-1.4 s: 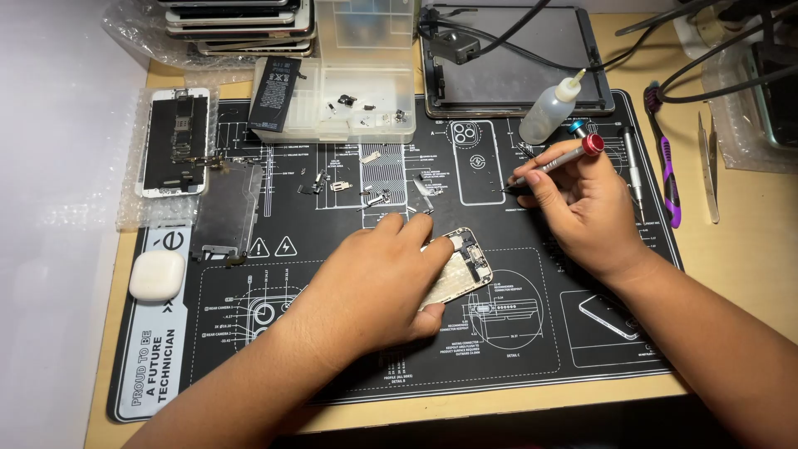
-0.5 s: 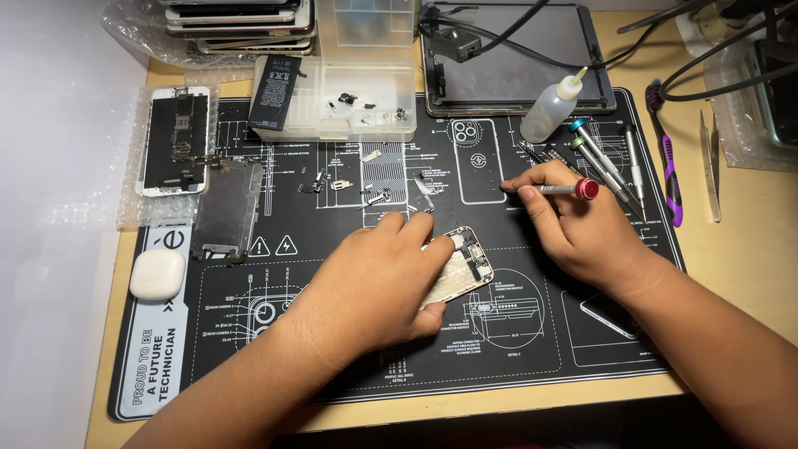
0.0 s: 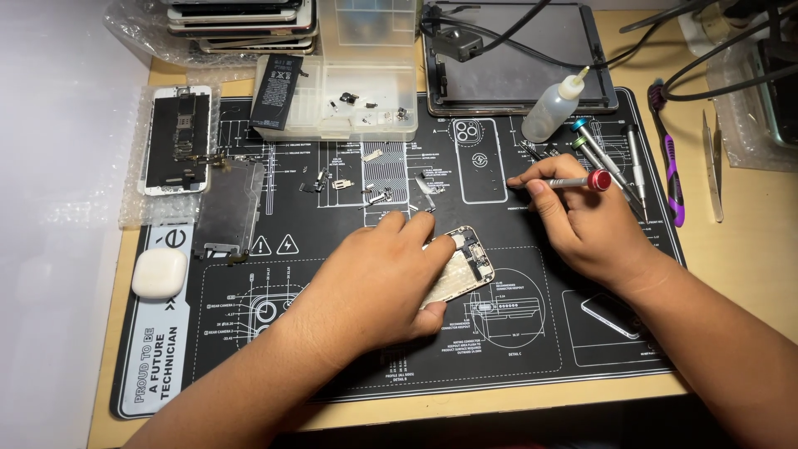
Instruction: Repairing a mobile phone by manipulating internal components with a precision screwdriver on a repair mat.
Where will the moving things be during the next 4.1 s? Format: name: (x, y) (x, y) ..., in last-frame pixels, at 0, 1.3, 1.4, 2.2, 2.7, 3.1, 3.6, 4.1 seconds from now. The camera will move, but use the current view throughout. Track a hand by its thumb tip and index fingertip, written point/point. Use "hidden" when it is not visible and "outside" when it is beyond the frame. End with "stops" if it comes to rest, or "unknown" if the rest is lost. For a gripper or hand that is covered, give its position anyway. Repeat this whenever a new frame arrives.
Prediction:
red-capped precision screwdriver: (564, 183) (518, 218) (519, 217) (512, 228) stops
right hand: (535, 184)/(520, 183) (497, 240)/(542, 189) (498, 240)/(542, 190) (489, 251)/(534, 215) (496, 242)/(538, 196) (505, 246)/(532, 209) (499, 244)/(534, 204) (499, 245)/(539, 202)

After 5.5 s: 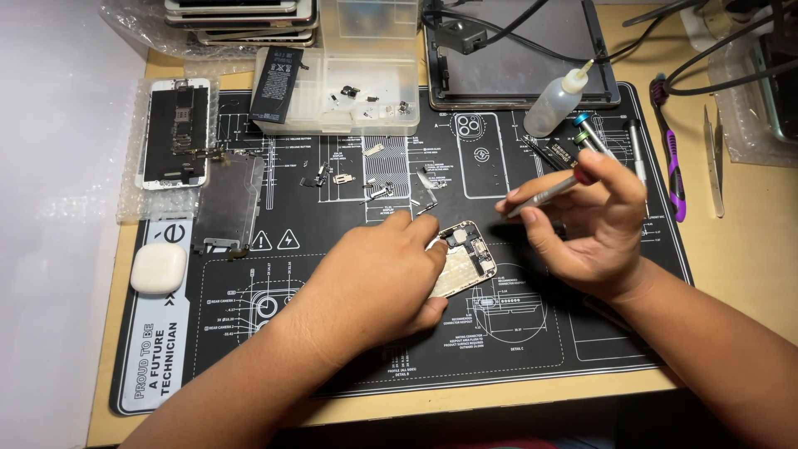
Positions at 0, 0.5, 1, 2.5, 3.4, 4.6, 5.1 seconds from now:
red-capped precision screwdriver: (546, 195) (580, 134) (568, 139) (571, 172) (565, 192) (529, 227) (528, 230)
right hand: (528, 216)/(583, 162) (554, 148)/(572, 116) (542, 157)/(557, 124) (526, 172)/(520, 172) (520, 216)/(633, 122) (505, 250)/(556, 199) (500, 254)/(555, 208)

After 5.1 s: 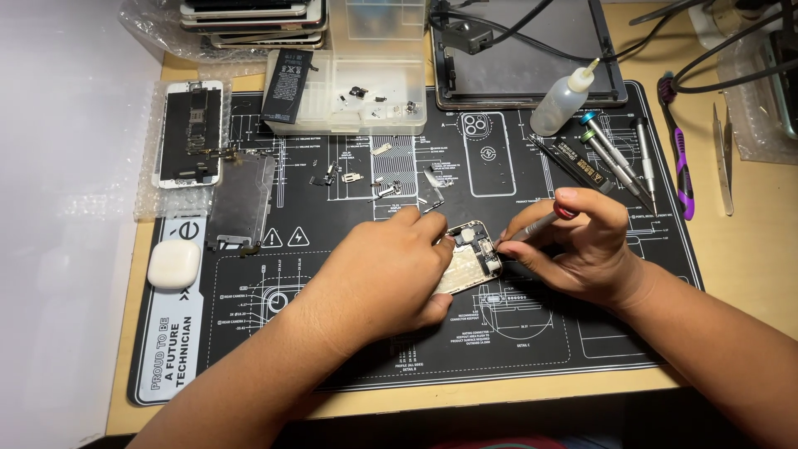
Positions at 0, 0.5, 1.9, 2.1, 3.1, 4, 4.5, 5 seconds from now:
red-capped precision screwdriver: (534, 227) (529, 233) (531, 233) (529, 234) (528, 230) (571, 154) (559, 190) (565, 188)
right hand: (505, 251)/(560, 204) (502, 258)/(552, 214) (511, 255)/(565, 206) (523, 251)/(560, 209) (528, 244)/(557, 199) (553, 164)/(561, 144) (536, 187)/(529, 182) (542, 187)/(532, 180)

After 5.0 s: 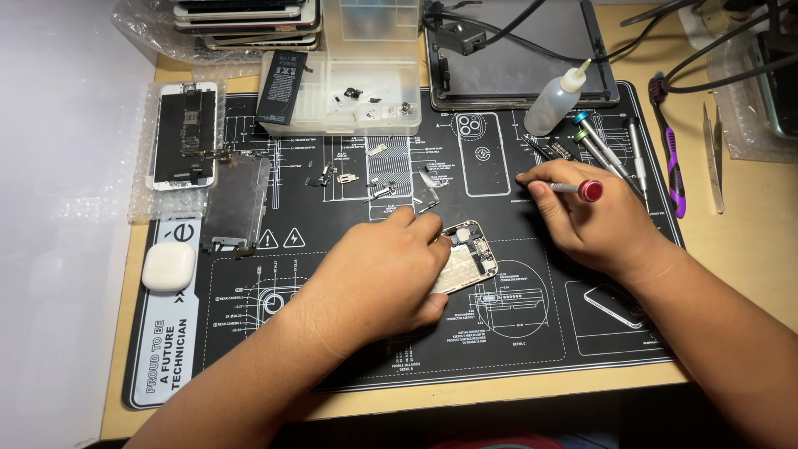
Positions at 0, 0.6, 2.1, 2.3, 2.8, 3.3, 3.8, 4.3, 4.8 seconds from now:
red-capped precision screwdriver: (560, 187) (600, 212) (545, 288) (545, 291) (545, 285) (587, 256) (587, 250) (619, 252) (554, 283)
small black phone speaker module: (463, 234) (463, 234) (468, 234) (469, 234) (474, 232) (477, 230) (478, 229) (481, 219) (495, 252)
left hand: (444, 299)/(433, 254) (449, 301)/(428, 258) (440, 229)/(437, 239) (440, 230)/(439, 239) (442, 232)/(445, 236) (438, 237)/(455, 228) (437, 233)/(443, 240) (429, 219)/(446, 222) (470, 237)/(470, 243)
right hand: (537, 186)/(527, 180) (565, 195)/(549, 198) (506, 283)/(502, 275) (518, 291)/(503, 274) (505, 272)/(500, 269) (545, 243)/(528, 233) (543, 230)/(530, 224) (595, 233)/(562, 218) (506, 253)/(507, 241)

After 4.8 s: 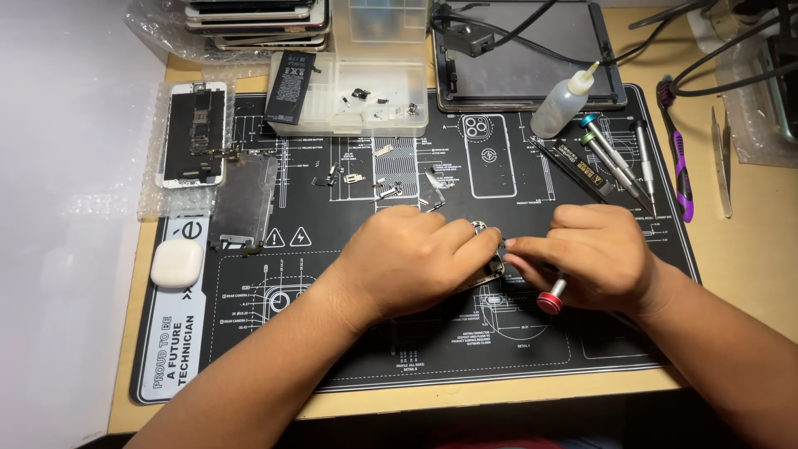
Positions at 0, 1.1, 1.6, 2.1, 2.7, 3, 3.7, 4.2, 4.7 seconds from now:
red-capped precision screwdriver: (559, 284) (565, 190) (600, 195) (689, 223) (635, 181) (567, 204) (526, 236) (520, 234) (511, 244)
small black phone speaker module: (500, 253) (536, 164) stops
left hand: (475, 238)/(475, 243) (452, 237)/(439, 236) (465, 256)/(436, 233) (456, 265)/(438, 232) (452, 304)/(449, 229) stops
right hand: (511, 254)/(512, 242) (544, 176)/(549, 175) (567, 172)/(565, 173) (684, 219)/(645, 206) (606, 188)/(617, 162) (538, 224)/(584, 136) (514, 258)/(543, 214) (509, 254)/(537, 213) (491, 266)/(527, 232)

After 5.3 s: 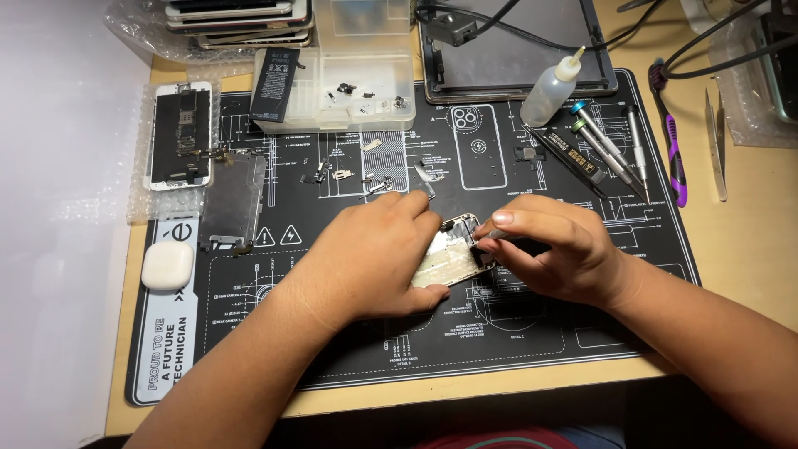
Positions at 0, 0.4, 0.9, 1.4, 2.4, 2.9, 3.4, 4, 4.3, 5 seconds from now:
red-capped precision screwdriver: (495, 233) (499, 226) (496, 231) (498, 230) (592, 128) (527, 165) (525, 184) (510, 232) (511, 234) (501, 228)
right hand: (483, 246)/(507, 220) (483, 245)/(504, 204) (494, 247)/(508, 210) (505, 241)/(513, 207) (563, 135)/(578, 118) (506, 177)/(514, 165) (499, 186)/(491, 182) (481, 217)/(469, 204) stops

